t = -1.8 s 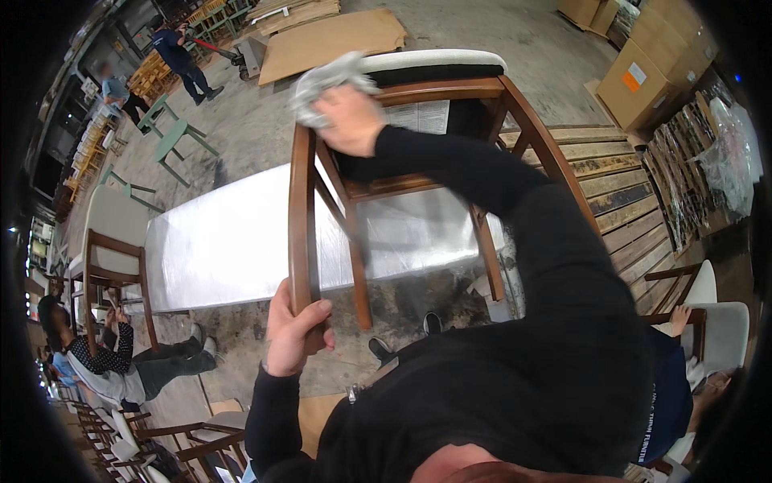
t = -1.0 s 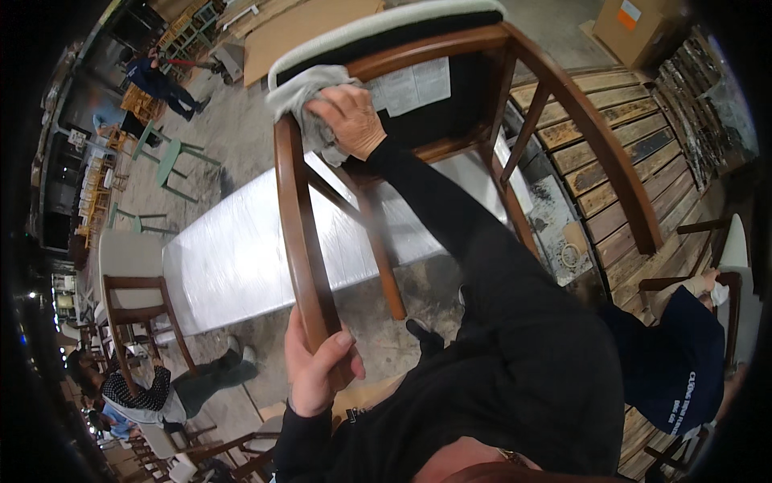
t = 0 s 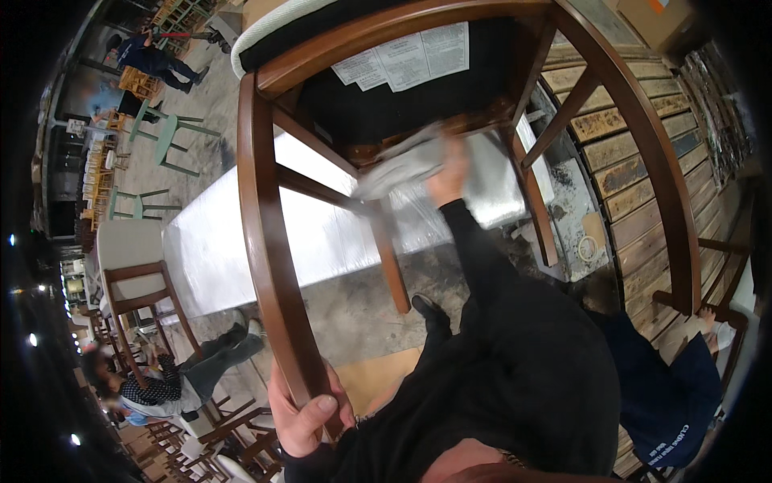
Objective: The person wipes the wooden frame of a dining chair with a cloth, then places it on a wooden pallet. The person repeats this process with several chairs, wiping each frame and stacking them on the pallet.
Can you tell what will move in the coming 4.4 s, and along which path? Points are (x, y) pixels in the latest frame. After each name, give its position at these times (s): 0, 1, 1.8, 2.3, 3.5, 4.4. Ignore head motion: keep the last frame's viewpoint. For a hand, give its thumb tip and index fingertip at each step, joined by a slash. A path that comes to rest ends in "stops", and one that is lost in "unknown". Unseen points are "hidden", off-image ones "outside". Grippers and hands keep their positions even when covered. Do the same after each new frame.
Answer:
wooden dining chair with white upholstery: (404, 109) (417, 104) (426, 101) (416, 94) (410, 127) (445, 112)
light grey cloth: (404, 167) (304, 127) (510, 82) (512, 48) (387, 235) (518, 210)
left hand: (326, 398)/(312, 353) (320, 388)/(312, 347) (324, 392)/(315, 357) (327, 391)/(321, 361) (333, 383)/(316, 336) (324, 382)/(308, 338)
right hand: (426, 156)/(441, 127) (308, 147)/(304, 112) (509, 81)/(550, 64) (500, 53)/(553, 49) (397, 266)/(398, 252) (530, 221)/(543, 200)

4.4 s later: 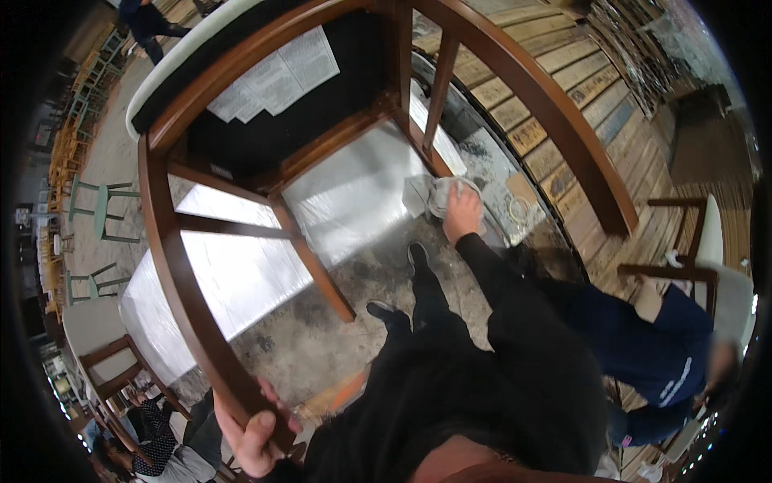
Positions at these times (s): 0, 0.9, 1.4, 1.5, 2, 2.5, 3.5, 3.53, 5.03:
wooden dining chair with white upholstery: (308, 127) (314, 102) (311, 99) (312, 94) (263, 115) (203, 175) (294, 110) (298, 109) (288, 131)
light grey cloth: (434, 196) (423, 147) (414, 131) (455, 145) (449, 81) (190, 71) (355, 139) (349, 142) (288, 223)
left hand: (261, 412)/(244, 375) (259, 403)/(238, 367) (250, 383)/(233, 351) (251, 380)/(220, 344) (267, 380)/(221, 320) (277, 366)/(225, 304) (233, 394)/(191, 344) (230, 396)/(193, 348) (156, 242)/(165, 237)
right hand: (450, 203)/(457, 179) (419, 138)/(424, 125) (421, 141)/(425, 122) (457, 141)/(460, 124) (472, 35)/(470, 53) (231, 80)/(236, 67) (362, 133)/(357, 122) (354, 151)/(350, 142) (315, 237)/(306, 224)

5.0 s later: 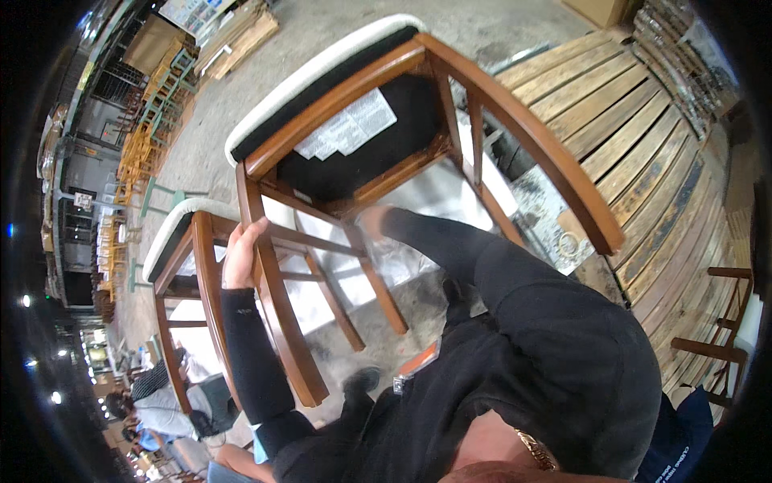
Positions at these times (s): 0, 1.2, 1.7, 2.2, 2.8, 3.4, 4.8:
wooden dining chair with white upholstery: (362, 151) (529, 75) (701, 95) hidden (741, 155) (717, 114) (626, 128)
light grey cloth: (359, 225) (536, 205) hidden hidden hidden hidden (267, 302)
left hand: (257, 216)/(262, 217) (448, 53)/(432, 73) (636, 70)/(631, 52) (687, 197)/(686, 171) (687, 106)/(687, 120) (671, 88)/(662, 98) (222, 403)/(206, 383)
right hand: (380, 237)/(374, 227) (669, 98)/(668, 110) (717, 144)/(722, 143) (722, 207)/(723, 209) (720, 211)/(722, 227) (725, 172)/(717, 169) (261, 331)/(233, 317)

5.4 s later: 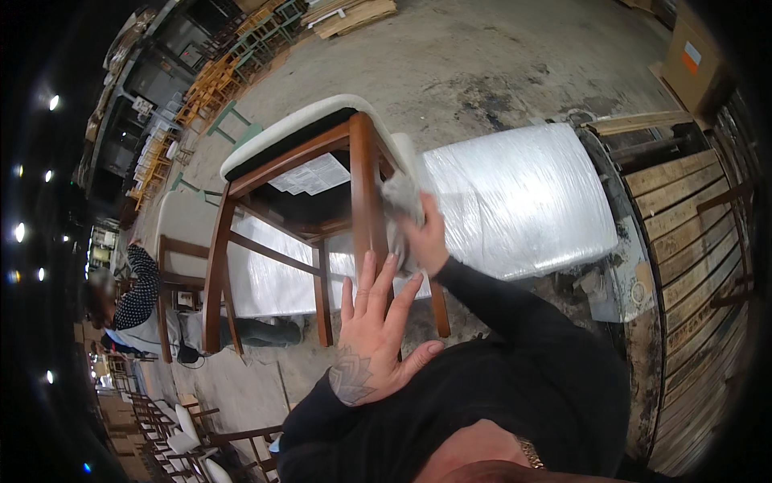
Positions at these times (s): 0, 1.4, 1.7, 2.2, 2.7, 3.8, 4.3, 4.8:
light grey cloth: (402, 205) (425, 220) (441, 305) (427, 270) (404, 237) hidden (346, 204) (229, 190)
wooden dining chair with white upholstery: (316, 193) (341, 173) (358, 169) (346, 181) (353, 178) (342, 191) (293, 214) (275, 213)
left hand: (439, 342)/(415, 274) (421, 315)/(394, 295) (415, 315)/(391, 296) (405, 318)/(392, 286) (402, 322)/(393, 285) (332, 338)/(316, 294) (227, 312)/(222, 294) (226, 319)/(226, 289)
right hand: (400, 202)/(406, 177) (424, 216)/(430, 215) (445, 296)/(446, 294) (417, 275)/(419, 261) (408, 243)/(413, 219) (457, 264)/(459, 261) (349, 220)/(359, 186) (245, 190)/(242, 178)

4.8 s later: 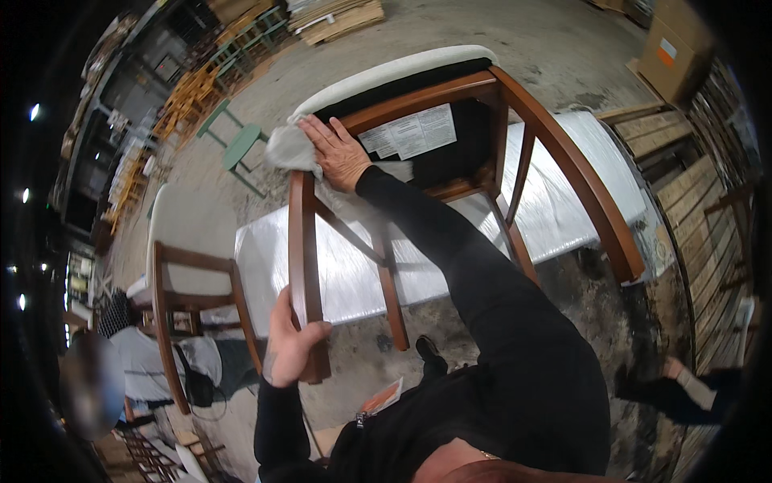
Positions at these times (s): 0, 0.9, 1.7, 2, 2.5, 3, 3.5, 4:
light grey cloth: (296, 151) (494, 129) (481, 113) (474, 119) (462, 131) (477, 147) (489, 125) (482, 139)
wooden dining chair with white upholstery: (410, 163) (408, 161) (356, 188) (370, 194) (413, 191) (446, 196) (424, 192) (417, 192)
left hand: (324, 330)/(308, 286) (321, 330)/(311, 290) (343, 299)/(326, 268) (343, 283)/(325, 262) (321, 309)/(309, 280) (332, 326)/(322, 291) (343, 334)/(331, 292) (346, 337)/(333, 295)
right hand: (322, 151)/(317, 136) (460, 131)/(472, 119) (478, 103)/(487, 102) (477, 92)/(479, 91) (486, 75)/(470, 71) (483, 106)/(474, 108) (505, 96)/(495, 91) (494, 106)/(495, 105)

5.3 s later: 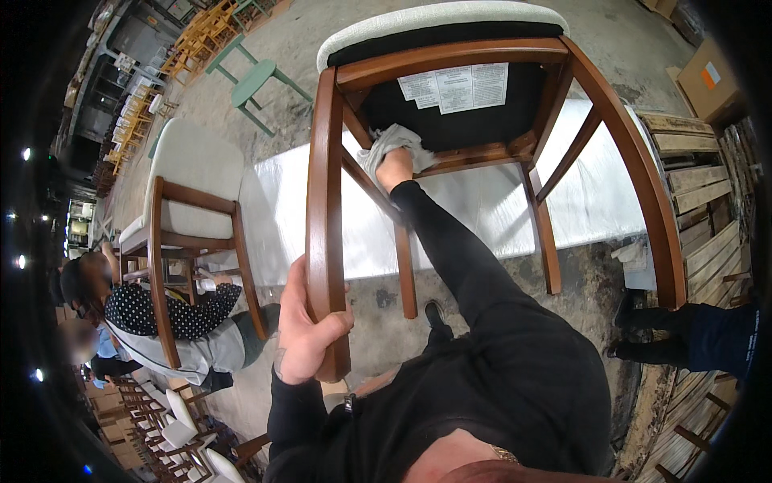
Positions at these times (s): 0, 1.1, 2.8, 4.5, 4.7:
light grey cloth: (393, 150) (371, 116) (435, 178) (393, 137) (397, 149)
wooden dining chair with white upholstery: (449, 127) (439, 115) (430, 106) stops
left hand: (346, 320)/(325, 254) (339, 302)/(319, 239) (308, 296)/(291, 243) (311, 299)/(299, 253) (314, 290)/(303, 247)
right hand: (364, 136)/(371, 127) (358, 102)/(364, 100) (431, 169)/(426, 157) (394, 152)/(399, 138) (385, 181)/(380, 159)

